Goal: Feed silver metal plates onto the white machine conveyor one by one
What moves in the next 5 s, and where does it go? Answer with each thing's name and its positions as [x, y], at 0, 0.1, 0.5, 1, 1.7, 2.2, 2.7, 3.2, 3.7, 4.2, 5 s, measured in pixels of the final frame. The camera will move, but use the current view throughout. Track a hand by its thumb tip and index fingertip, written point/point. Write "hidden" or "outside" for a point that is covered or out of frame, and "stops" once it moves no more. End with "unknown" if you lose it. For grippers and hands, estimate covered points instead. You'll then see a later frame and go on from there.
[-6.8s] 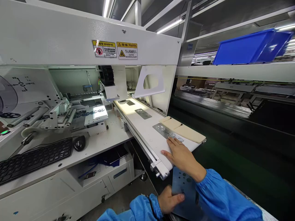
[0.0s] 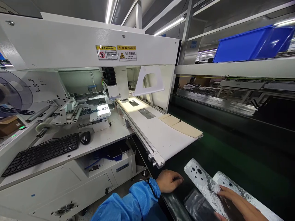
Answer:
silver metal plate: hidden [206, 180] [166, 133] [163, 129] [161, 126] [165, 126] stops
small stack of silver metal plates: hidden hidden hidden hidden hidden hidden outside outside outside outside [202, 196]
left hand: [181, 182]/[185, 181] [182, 182]/[185, 181] [180, 182]/[186, 182] [181, 181]/[187, 182] [181, 182]/[189, 184] [181, 180]/[184, 182] [180, 181]/[184, 184] [181, 181]/[183, 184] [181, 181]/[184, 184] [181, 182]/[183, 184] [203, 211]/[209, 197]

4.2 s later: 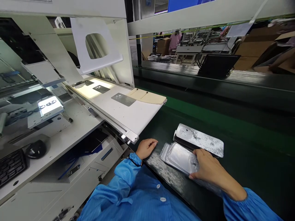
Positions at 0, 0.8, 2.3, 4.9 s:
small stack of silver metal plates: [183, 158] [170, 148] [160, 142] [159, 141]
left hand: [156, 143]/[158, 143] [171, 159]/[175, 145] [161, 150]/[164, 139] [162, 147]/[166, 146]
right hand: [193, 173]/[192, 155] [175, 147]/[171, 146] [172, 133]/[163, 134] unknown

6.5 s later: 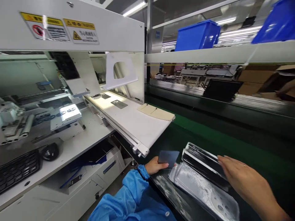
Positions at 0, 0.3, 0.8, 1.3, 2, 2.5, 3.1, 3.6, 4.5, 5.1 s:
small stack of silver metal plates: [168, 159] [169, 160] [165, 165] [165, 166] [165, 166] [173, 160] [202, 164] [197, 162] [197, 155] [211, 154]
silver metal plate: [206, 155] [165, 125] [137, 119] [139, 115] [136, 113] [139, 114] stops
left hand: [169, 165]/[174, 165] [167, 167]/[173, 164] [169, 171]/[176, 167] [167, 171]/[176, 166] [168, 171]/[176, 165] [170, 170]/[174, 166] [182, 172]/[189, 158] [197, 163]/[195, 160] [190, 155]/[190, 154] [201, 166]/[187, 139]
right hand: [218, 164]/[212, 159] [176, 132]/[173, 128] [137, 129]/[138, 124] [134, 127]/[139, 119] [137, 125]/[140, 118] [175, 150]/[177, 153] [211, 172]/[211, 170] [212, 165]/[209, 170] [219, 160]/[214, 156] [219, 172]/[218, 159]

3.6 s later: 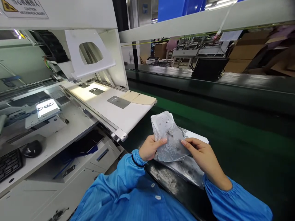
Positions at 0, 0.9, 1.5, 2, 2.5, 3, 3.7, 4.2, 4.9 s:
small stack of silver metal plates: [170, 139] [171, 132] [187, 130] [188, 138] [185, 137] stops
small stack of silver metal plates: [179, 162] [179, 162] [179, 162] [179, 162] [179, 162] [177, 160] [176, 159] [147, 139] [149, 142]
left hand: [167, 139]/[169, 137] [162, 133]/[166, 133] [174, 141]/[166, 120] [171, 144]/[177, 133] [174, 150]/[172, 144] [176, 171]/[170, 161] [167, 164]/[155, 143] [147, 144]/[150, 138] [146, 150]/[153, 141]
right hand: [182, 140]/[181, 144] [188, 134]/[188, 132] [192, 145]/[192, 134] [196, 150]/[194, 141] [188, 168]/[186, 156] [184, 173]/[185, 158] [178, 155]/[177, 153] [151, 135]/[149, 128] [170, 128]/[167, 125]

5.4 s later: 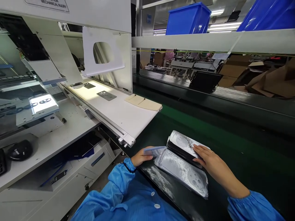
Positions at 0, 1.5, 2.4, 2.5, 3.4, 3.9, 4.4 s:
small stack of silver metal plates: [154, 151] [152, 159] [151, 157] [151, 157] [152, 147] [155, 145] [156, 142]
silver metal plate: [187, 144] [125, 110] [126, 105] [123, 104] [120, 105] stops
left hand: [154, 158]/[158, 149] [151, 163]/[162, 156] [152, 162]/[162, 155] [152, 161]/[162, 155] [151, 157]/[156, 149] [155, 159]/[158, 146] [158, 154]/[158, 143]
right hand: [195, 156]/[190, 149] [125, 123]/[126, 116] [122, 119]/[127, 110] [124, 117]/[127, 109] [162, 138]/[157, 142] [165, 136]/[158, 138] [165, 135]/[160, 137]

